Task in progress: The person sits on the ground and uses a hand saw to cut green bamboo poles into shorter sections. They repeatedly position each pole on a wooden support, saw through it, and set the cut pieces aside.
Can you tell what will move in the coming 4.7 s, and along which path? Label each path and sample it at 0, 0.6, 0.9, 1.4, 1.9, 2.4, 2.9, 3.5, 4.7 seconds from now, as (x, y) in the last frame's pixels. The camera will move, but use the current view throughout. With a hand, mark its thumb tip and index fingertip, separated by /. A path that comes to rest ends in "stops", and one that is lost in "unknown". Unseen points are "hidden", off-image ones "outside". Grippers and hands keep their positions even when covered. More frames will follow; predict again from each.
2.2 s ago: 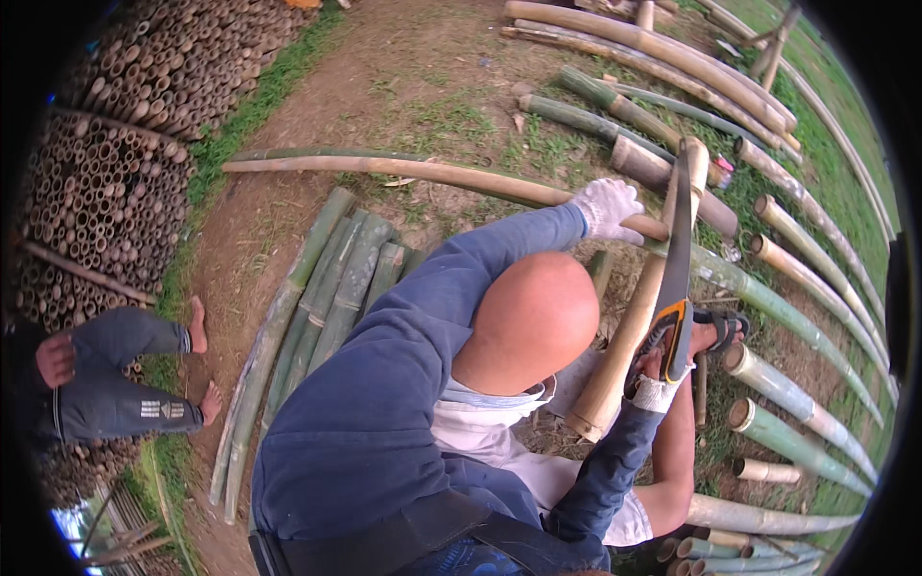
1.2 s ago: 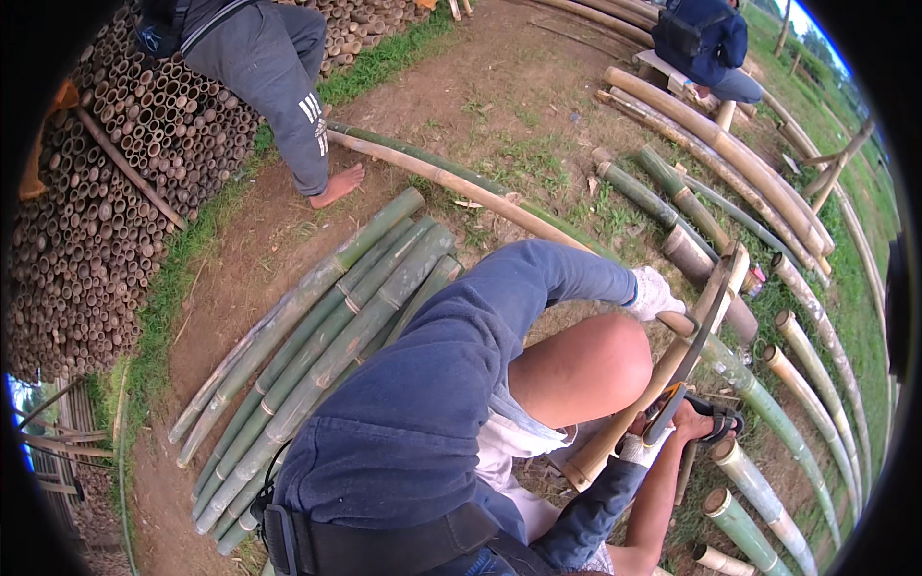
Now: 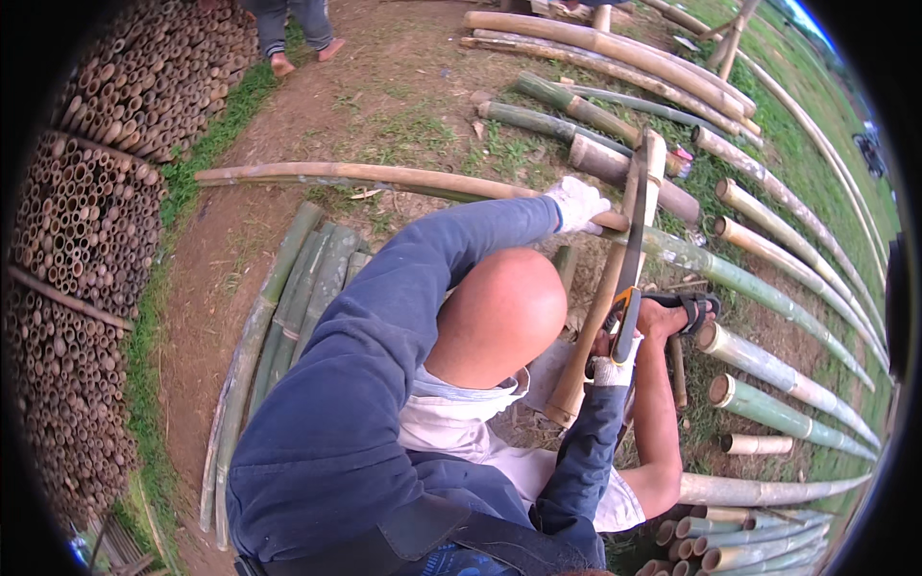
hand saw with yellow and black handle: (631, 266) (622, 269) (623, 278) (624, 272) (619, 285) (622, 282) (622, 263) (614, 256) (599, 280)
long green bamboo pole: (756, 288) (756, 287) (758, 286) (746, 278) (751, 283) (751, 281) (757, 289) (777, 305) (740, 275)
green bamboo section: (396, 187) (425, 188) (430, 187) (427, 190) (416, 190) (413, 186) (444, 185) (463, 187) (417, 185)
thin tan bamboo measuring strip: (418, 179) (441, 175) (447, 176) (430, 172) (409, 171) (425, 172) (420, 208) hidden (411, 190)
left hand: (601, 233)/(599, 212) (604, 233)/(593, 208) (603, 232)/(596, 207) (601, 237)/(596, 213) (603, 237)/(599, 214) (601, 235)/(596, 211) (571, 277)/(587, 255) (594, 239)/(597, 211) (573, 237)/(572, 211)
right hand: (600, 327)/(621, 314) (587, 334)/(610, 319) (595, 354)/(617, 335) (597, 352)/(617, 331) (644, 287)/(666, 275) (590, 357)/(610, 336) (593, 323)/(617, 301) (577, 308)/(602, 286) (571, 362)/(600, 336)

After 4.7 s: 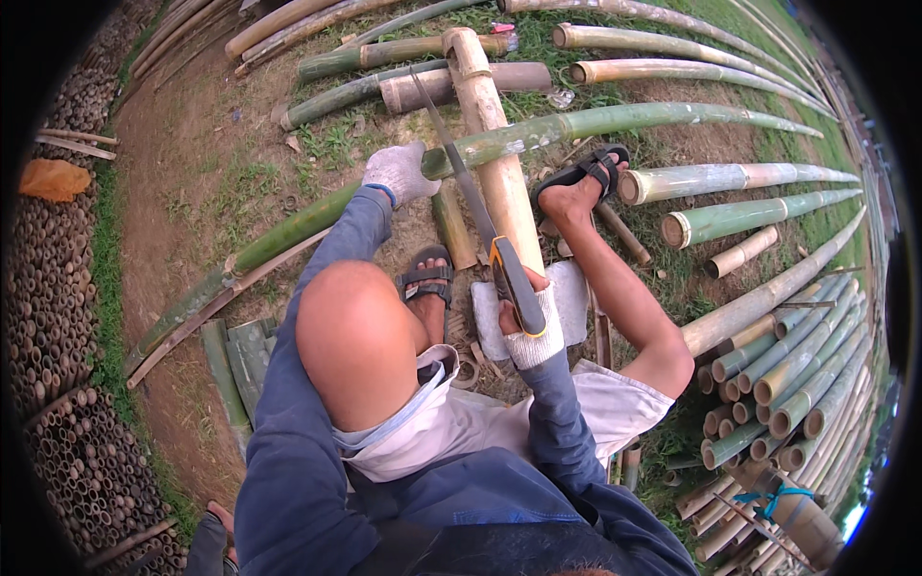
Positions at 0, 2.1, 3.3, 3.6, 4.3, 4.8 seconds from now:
hand saw with yellow and black handle: (480, 216) (491, 261) (492, 271) (466, 213) (484, 285) (448, 188)
long green bamboo pole: (627, 115) (620, 116) (614, 112) (625, 113) (650, 113) (651, 115)
right hand: (504, 311)/(516, 268) (502, 338)/(514, 296) (505, 347)/(518, 305) (483, 295)/(493, 257) (495, 367)/(510, 327) (461, 275)/(475, 233)

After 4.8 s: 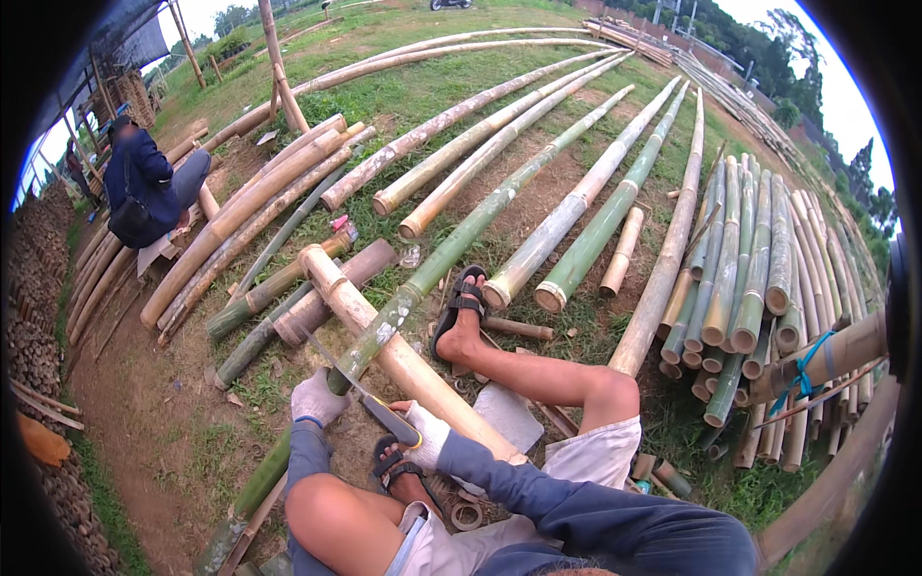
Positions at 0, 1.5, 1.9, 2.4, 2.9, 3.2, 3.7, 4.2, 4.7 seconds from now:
hand saw with yellow and black handle: (360, 392) (459, 462) (375, 390) (356, 370) (385, 401) (407, 415) (362, 375) (374, 387) (374, 402)
long green bamboo pole: (461, 238) (442, 255) (450, 247) (449, 250) (449, 249) (448, 250) (451, 248) (450, 249) (468, 244)
left hand: (349, 392)/(330, 377) (349, 393)/(334, 378) (349, 394)/(333, 379) (349, 393)/(335, 378) (350, 393)/(336, 379) (349, 392)/(335, 378) (349, 394)/(335, 378) (350, 393)/(335, 377) (368, 399)/(345, 377)
right hand: (408, 449)/(400, 413) (507, 504)/(493, 475) (419, 438)/(407, 407) (405, 424)/(395, 393) (435, 443)/(422, 414) (460, 462)/(445, 432) (408, 423)/(398, 392) (420, 432)/(406, 402) (418, 460)/(411, 425)

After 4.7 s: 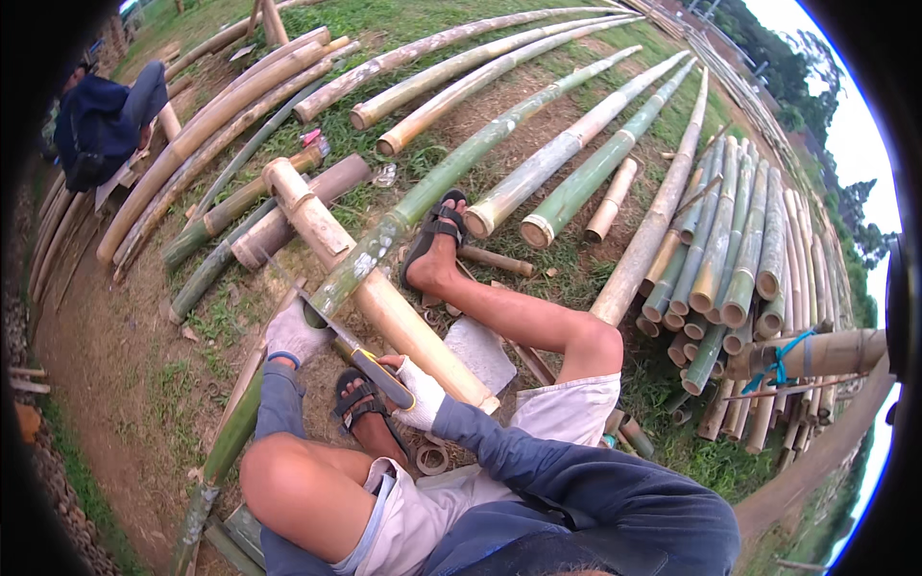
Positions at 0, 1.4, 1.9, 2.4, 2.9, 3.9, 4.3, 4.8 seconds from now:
hand saw with yellow and black handle: (339, 334) (354, 364) (340, 348) (396, 401) (366, 371) (356, 347) (350, 361) (356, 368)
green bamboo section: (230, 439) (227, 457) (226, 457) (226, 457) (223, 457) (224, 465) (223, 456) (224, 453)
right hand: (384, 400)/(378, 360) (414, 410)/(397, 376) (400, 395)/(382, 355) (452, 439)/(434, 402) (413, 402)/(401, 366) (419, 392)/(414, 359) (411, 400)/(401, 364) (413, 409)/(402, 376)

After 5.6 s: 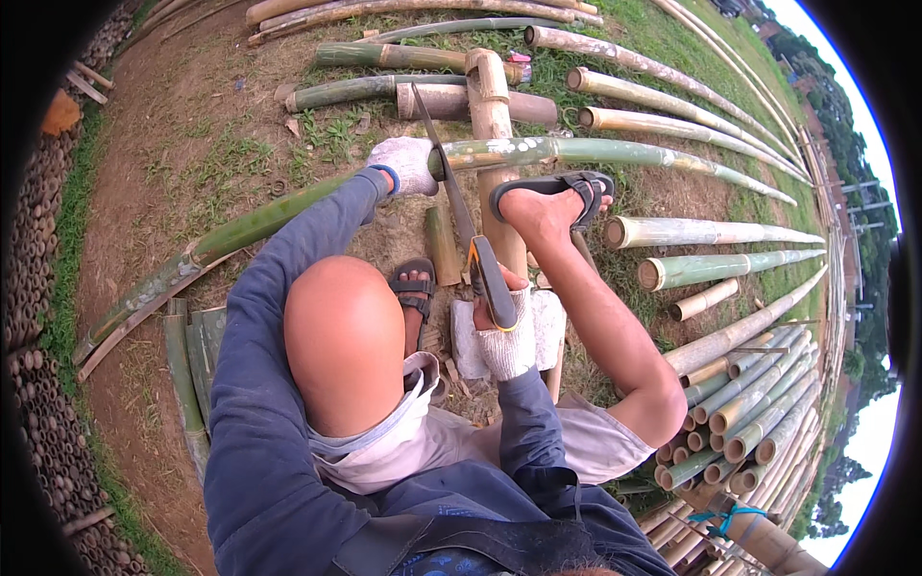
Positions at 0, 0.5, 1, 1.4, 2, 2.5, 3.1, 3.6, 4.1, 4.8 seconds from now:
hand saw with yellow and black handle: (462, 216) (464, 237) (458, 226) (463, 254) (439, 255) (436, 262) stops
green bamboo section: (242, 232) (242, 230) (257, 223) (261, 227) (243, 283) (168, 370) (209, 344) (225, 440) (231, 516) (214, 469)
left hand: (433, 186)/(426, 165) (430, 195)/(420, 175) (429, 199)/(421, 181) (428, 205)/(423, 179) (430, 264)/(442, 233) (362, 223)/(329, 180) (184, 305)/(188, 294) (198, 397)/(214, 376) (247, 530)/(251, 510) (225, 473)/(227, 476)
right hand: (477, 299)/(488, 260) (477, 303)/(492, 270) (461, 297)/(476, 257) (468, 313)/(480, 282) (434, 347)/(443, 316) (527, 155)/(560, 139) (549, 154)/(553, 151) (482, 172)/(482, 171) (228, 263)/(241, 258) (440, 207)/(429, 207)

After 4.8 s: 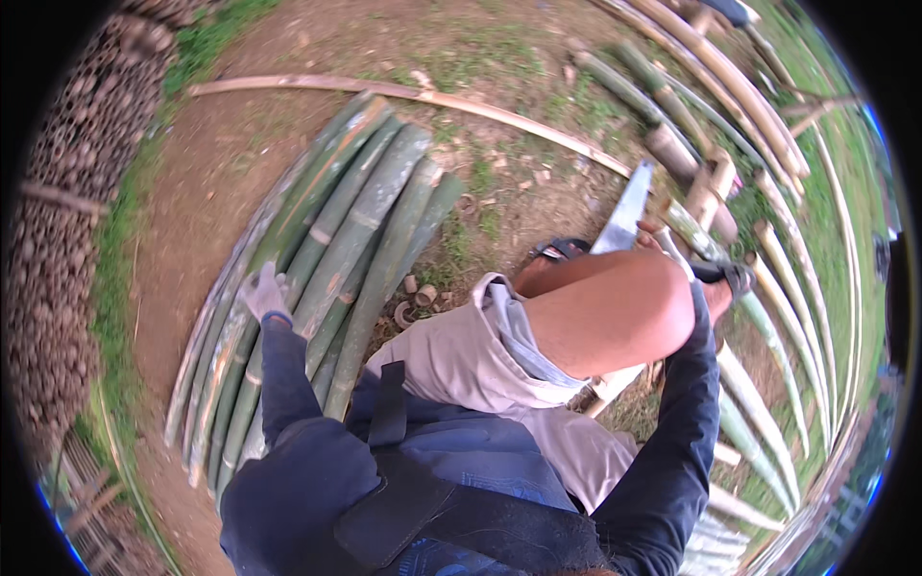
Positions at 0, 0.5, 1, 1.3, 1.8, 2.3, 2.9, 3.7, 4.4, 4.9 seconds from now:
long green bamboo pole: (749, 300) (749, 300) (764, 329) (757, 319) (694, 247) (669, 248) stops
green bamboo section: (277, 248) (340, 188) (340, 188) (340, 188) (340, 188) (340, 188) (340, 188) (340, 188) hidden hidden
thin tan bamboo measuring strip: (432, 98) (432, 98) (432, 98) (432, 98) (432, 98) (459, 96) (552, 31) (591, 186) (688, 239) (693, 241)
left hand: (269, 262)/(265, 266) (548, 208)/(552, 183) (664, 245)/(685, 220) (631, 210)/(645, 191) (426, 93)/(446, 75) (546, 152)/(551, 134) (587, 51)/(596, 40) (545, 160)/(546, 140) (679, 249)/(676, 223) (675, 237)/(669, 210)
right hand: (647, 228)/(633, 220) (627, 408)/(635, 379) (628, 389)/(642, 371) (630, 393)/(651, 372) (640, 411)/(657, 388) (644, 413)/(660, 392) (650, 411)/(670, 384) (754, 360)/(767, 334) (696, 283)/(711, 256) (682, 293)/(697, 264)

